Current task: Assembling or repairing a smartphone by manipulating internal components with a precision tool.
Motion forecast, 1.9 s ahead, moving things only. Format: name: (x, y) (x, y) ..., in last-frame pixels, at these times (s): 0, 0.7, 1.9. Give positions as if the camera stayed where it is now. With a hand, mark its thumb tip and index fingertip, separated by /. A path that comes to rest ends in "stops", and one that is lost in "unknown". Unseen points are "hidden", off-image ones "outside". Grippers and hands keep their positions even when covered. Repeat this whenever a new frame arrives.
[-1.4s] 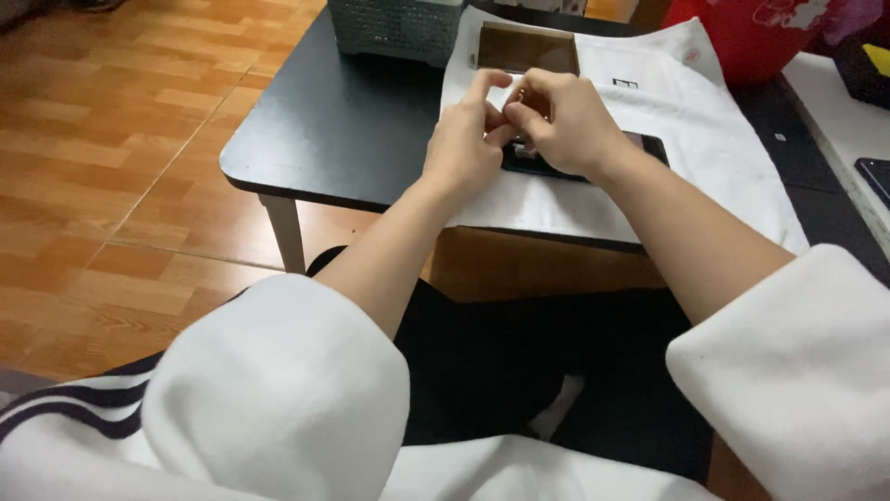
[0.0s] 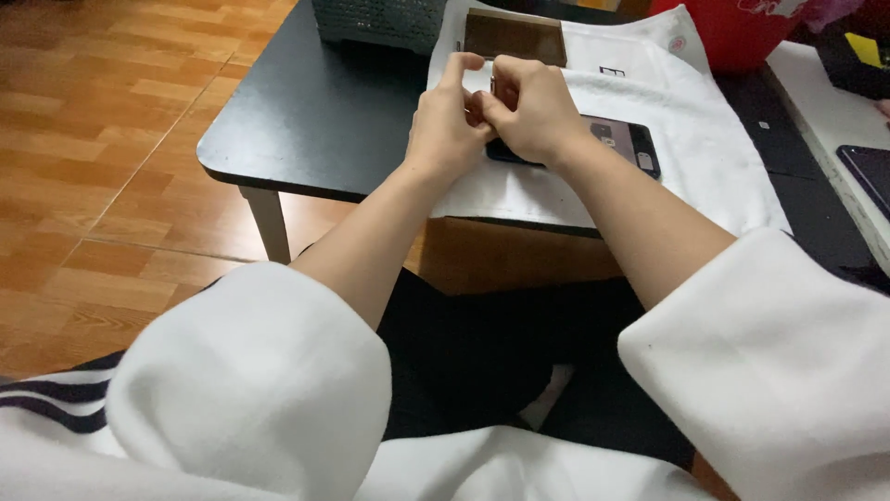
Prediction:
right hand: (480, 96)/(505, 107) (494, 99)/(489, 91) (492, 96)/(496, 106)

